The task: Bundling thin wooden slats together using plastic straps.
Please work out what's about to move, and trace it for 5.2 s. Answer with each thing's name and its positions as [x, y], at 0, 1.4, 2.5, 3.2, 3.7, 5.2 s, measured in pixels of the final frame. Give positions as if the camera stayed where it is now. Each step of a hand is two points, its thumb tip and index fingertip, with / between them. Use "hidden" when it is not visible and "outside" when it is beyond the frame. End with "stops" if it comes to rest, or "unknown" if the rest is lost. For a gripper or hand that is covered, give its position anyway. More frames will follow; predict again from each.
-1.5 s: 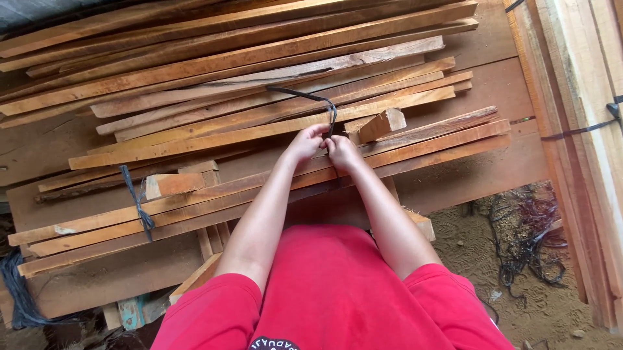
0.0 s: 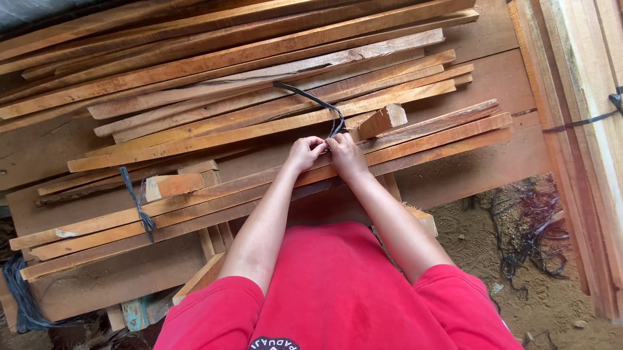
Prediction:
dark plastic strap: [337, 117] [324, 125] [314, 120] [318, 121] [323, 122] [325, 122]
left hand: [324, 147]/[327, 145] [326, 145]/[326, 146] [331, 135]/[329, 143] [325, 133]/[324, 137] [327, 127]/[326, 131] [324, 130]/[323, 138]
right hand: [333, 147]/[328, 146] [329, 151]/[330, 141] [330, 144]/[336, 145] [332, 155]/[337, 160] [331, 163]/[335, 164] [332, 156]/[329, 160]

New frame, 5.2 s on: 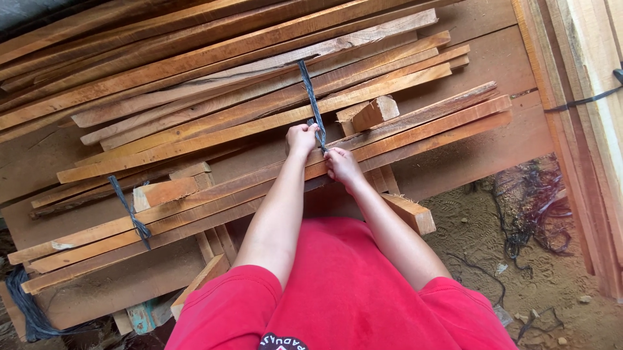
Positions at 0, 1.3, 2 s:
dark plastic strap: [318, 119] [320, 127] [317, 132]
right hand: [327, 153]/[324, 158] [322, 160]/[324, 168] [321, 166]/[322, 166]

